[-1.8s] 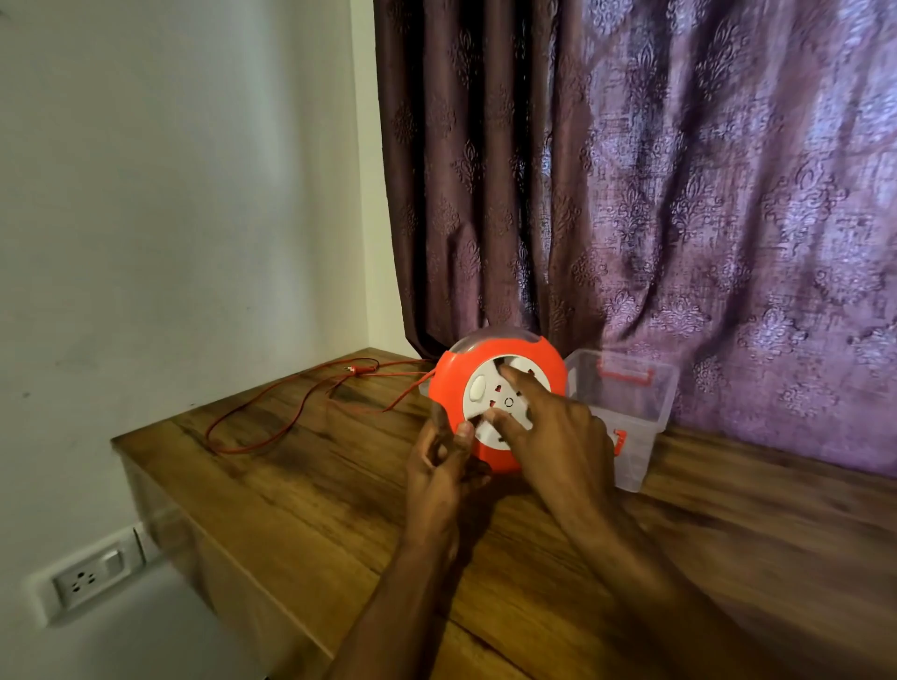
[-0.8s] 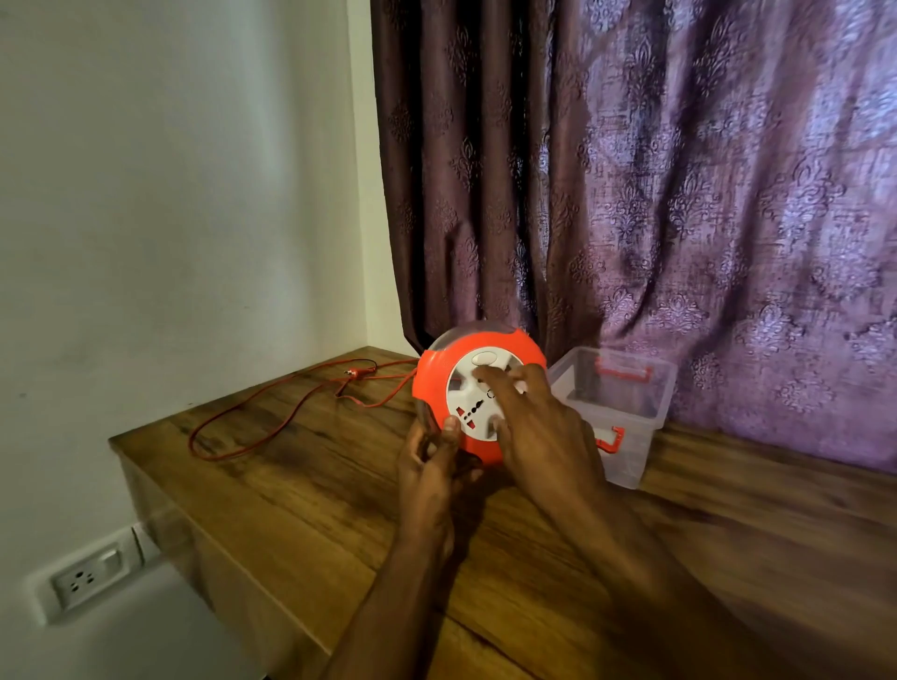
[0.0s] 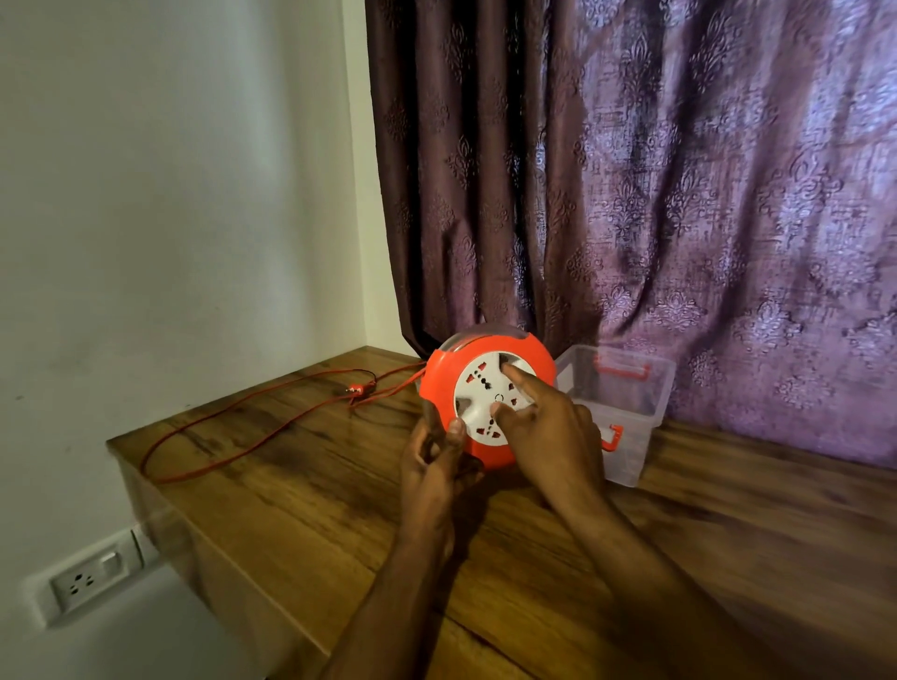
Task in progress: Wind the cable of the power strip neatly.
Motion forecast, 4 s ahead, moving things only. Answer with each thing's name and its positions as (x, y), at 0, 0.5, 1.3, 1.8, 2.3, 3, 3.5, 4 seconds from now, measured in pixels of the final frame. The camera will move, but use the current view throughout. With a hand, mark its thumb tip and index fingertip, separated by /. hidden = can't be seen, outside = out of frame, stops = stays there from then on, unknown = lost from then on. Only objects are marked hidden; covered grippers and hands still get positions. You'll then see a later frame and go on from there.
orange and white extension cord reel: (489, 397) (476, 392) (494, 398) (502, 399) (486, 393) (491, 397) (485, 392) (473, 388)
left hand: (463, 416)/(454, 400) (458, 418)/(444, 405) (468, 426)/(469, 411) (478, 427)/(475, 402) (464, 422)/(460, 400) (469, 423)/(462, 399) (465, 421)/(461, 401) (454, 417)/(447, 401)
right hand: (493, 400)/(505, 354) (502, 399)/(499, 364) (483, 422)/(482, 361) (497, 395)/(528, 368) (500, 406)/(519, 363) (482, 414)/(484, 353) (481, 406)/(506, 363) (492, 413)/(494, 348)

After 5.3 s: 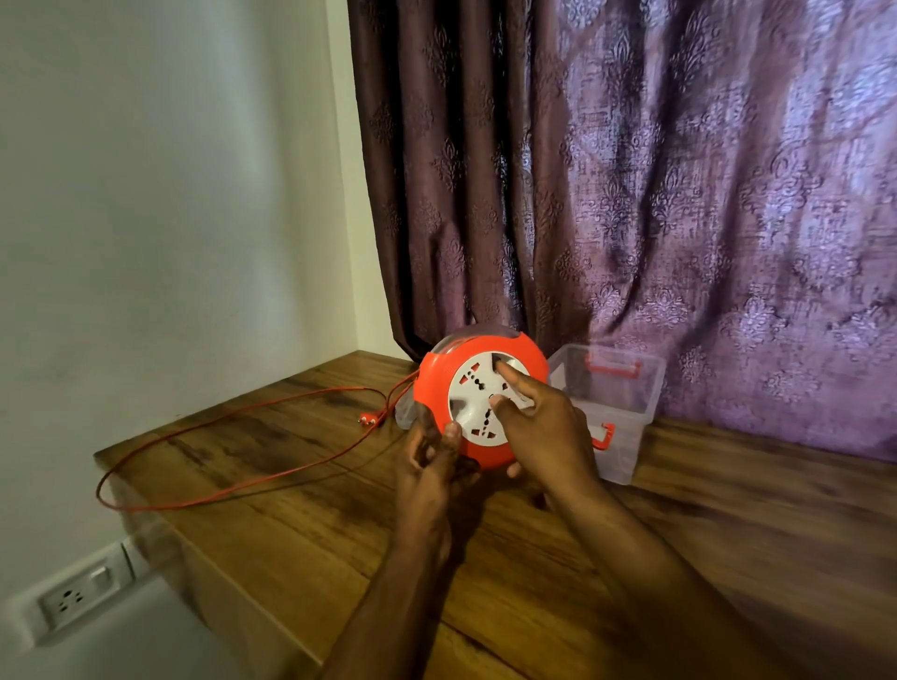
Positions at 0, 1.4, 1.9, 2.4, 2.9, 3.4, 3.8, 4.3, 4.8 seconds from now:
right hand: (493, 392)/(497, 353) (475, 419)/(479, 355) (486, 389)/(515, 376) (488, 398)/(505, 390) (480, 422)/(478, 357) (480, 397)/(506, 380) (486, 409)/(497, 362) (486, 423)/(474, 365) (476, 414)/(495, 360)

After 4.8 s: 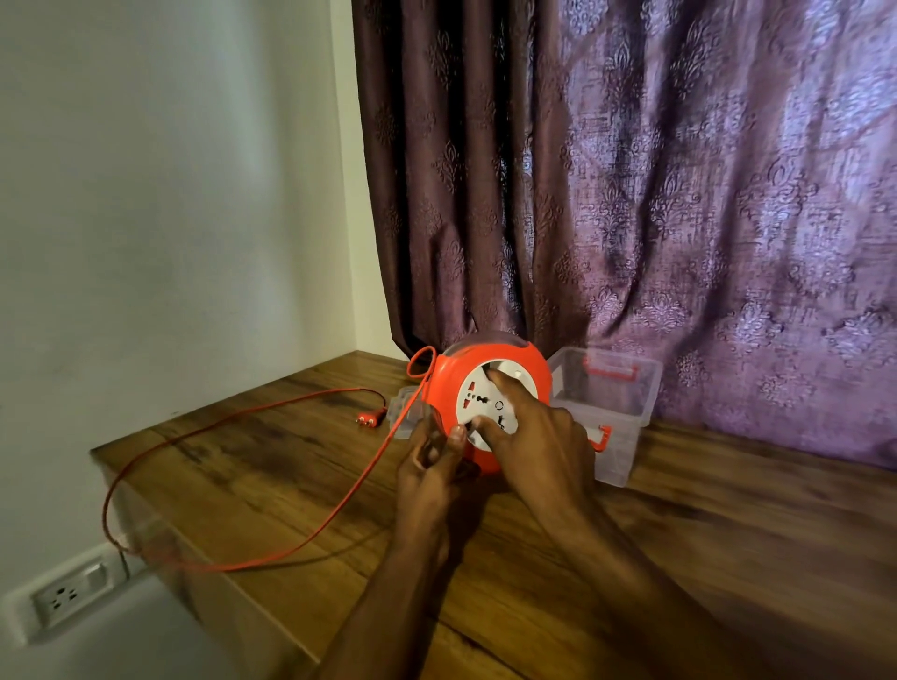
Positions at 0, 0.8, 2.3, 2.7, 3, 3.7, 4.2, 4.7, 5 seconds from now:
orange and white extension cord reel: (488, 402) (513, 392) (552, 358) (543, 367) (536, 371) (513, 383) (503, 392) (490, 393) (480, 386)
left hand: (464, 428)/(457, 405) (481, 448)/(473, 421) (359, 332)/(371, 361) (364, 367)/(388, 397) (385, 368)/(389, 368) (478, 392)/(470, 381) (472, 401)/(471, 401) (458, 400)/(458, 400) (452, 403)/(449, 387)
right hand: (474, 414)/(493, 361) (493, 409)/(516, 354) (533, 378)/(558, 324) (519, 382)/(551, 327) (512, 383)/(546, 330) (494, 399)/(516, 343) (487, 397)/(519, 350) (488, 401)/(513, 383) (478, 412)/(496, 353)

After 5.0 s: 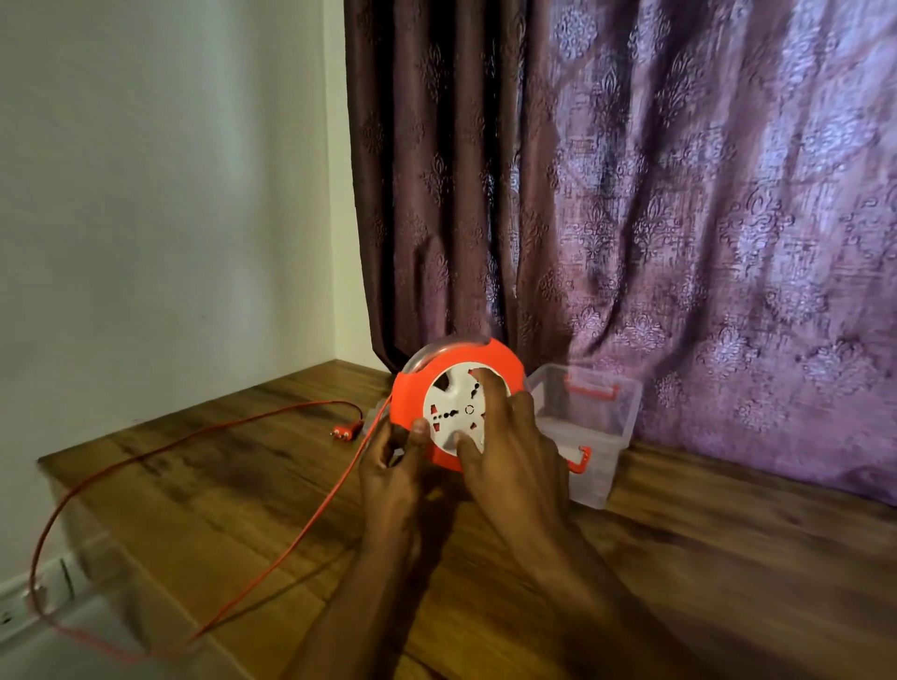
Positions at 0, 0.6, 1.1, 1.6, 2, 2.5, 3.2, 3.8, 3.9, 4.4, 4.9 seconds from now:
right hand: (456, 433)/(476, 372) (461, 430)/(468, 370) (463, 409)/(496, 392) (478, 435)/(459, 373) (459, 428)/(473, 368) (457, 426)/(486, 382) (474, 446)/(454, 378) (457, 442)/(486, 382) (453, 441)/(484, 386) (465, 439)/(455, 379) (459, 433)/(469, 375)

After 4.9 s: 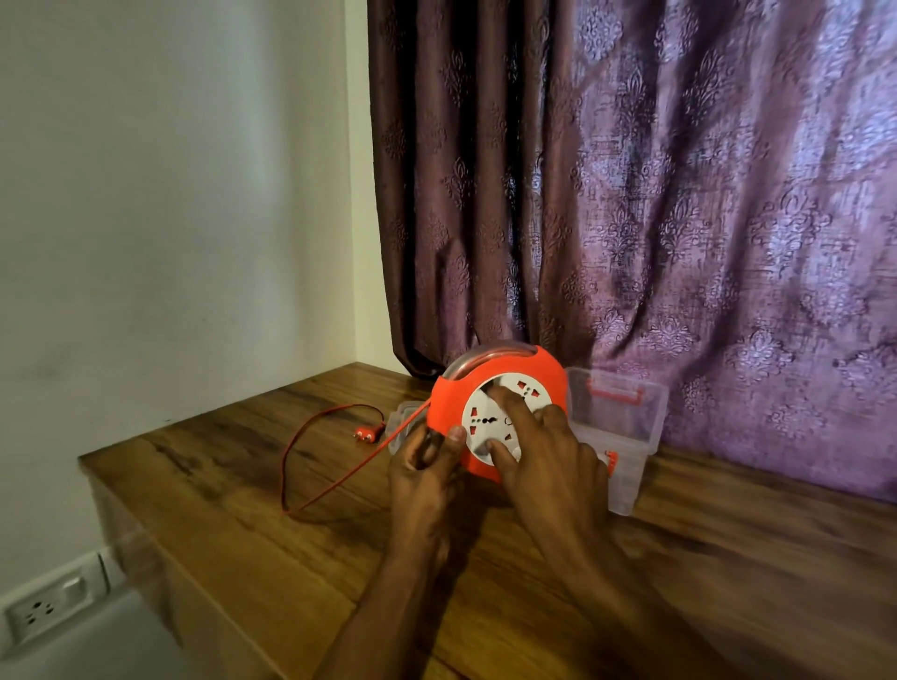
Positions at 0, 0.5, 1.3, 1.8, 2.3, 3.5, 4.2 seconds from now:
orange and white extension cord reel: (499, 412) (494, 412) (490, 413) (491, 413) (476, 408) (499, 414) (480, 410)
left hand: (464, 432)/(464, 413) (460, 429)/(457, 408) (455, 428)/(455, 407) (458, 429)/(455, 408) (445, 420)/(439, 408) (466, 425)/(464, 408) (447, 430)/(447, 410)
right hand: (485, 435)/(495, 377) (489, 421)/(518, 395) (492, 440)/(484, 380) (485, 434)/(510, 374) (471, 437)/(504, 385) (483, 434)/(501, 381) (480, 428)/(508, 388)

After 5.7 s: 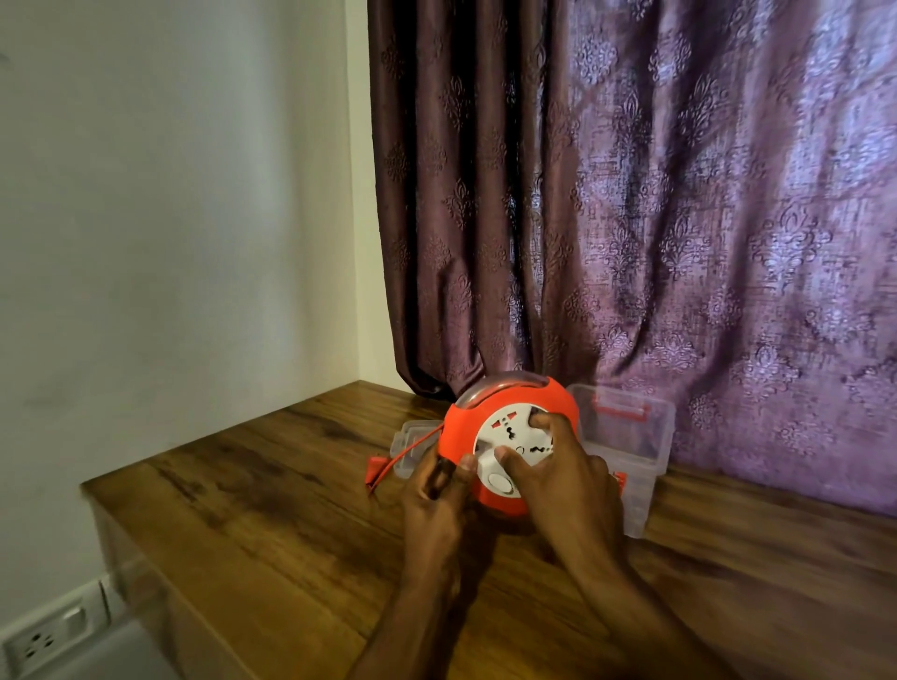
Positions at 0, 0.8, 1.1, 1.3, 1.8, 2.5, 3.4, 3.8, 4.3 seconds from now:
orange and white extension cord reel: (510, 443) (492, 437) (503, 440) (506, 441) (504, 444) (483, 433) (503, 442) (511, 447) (514, 448)
left hand: (474, 454)/(473, 434) (458, 451)/(454, 433) (465, 455)/(468, 437) (471, 456)/(470, 437) (472, 452)/(467, 432) (452, 451)/(441, 430) (469, 454)/(462, 427) (483, 449)/(466, 426) (484, 461)/(477, 438)
right hand: (497, 446)/(531, 417) (491, 481)/(463, 427) (491, 480)/(478, 423) (496, 468)/(498, 407) (494, 454)/(522, 408) (499, 458)/(509, 410) (495, 464)/(500, 404) (489, 458)/(521, 411) (493, 452)/(533, 417)

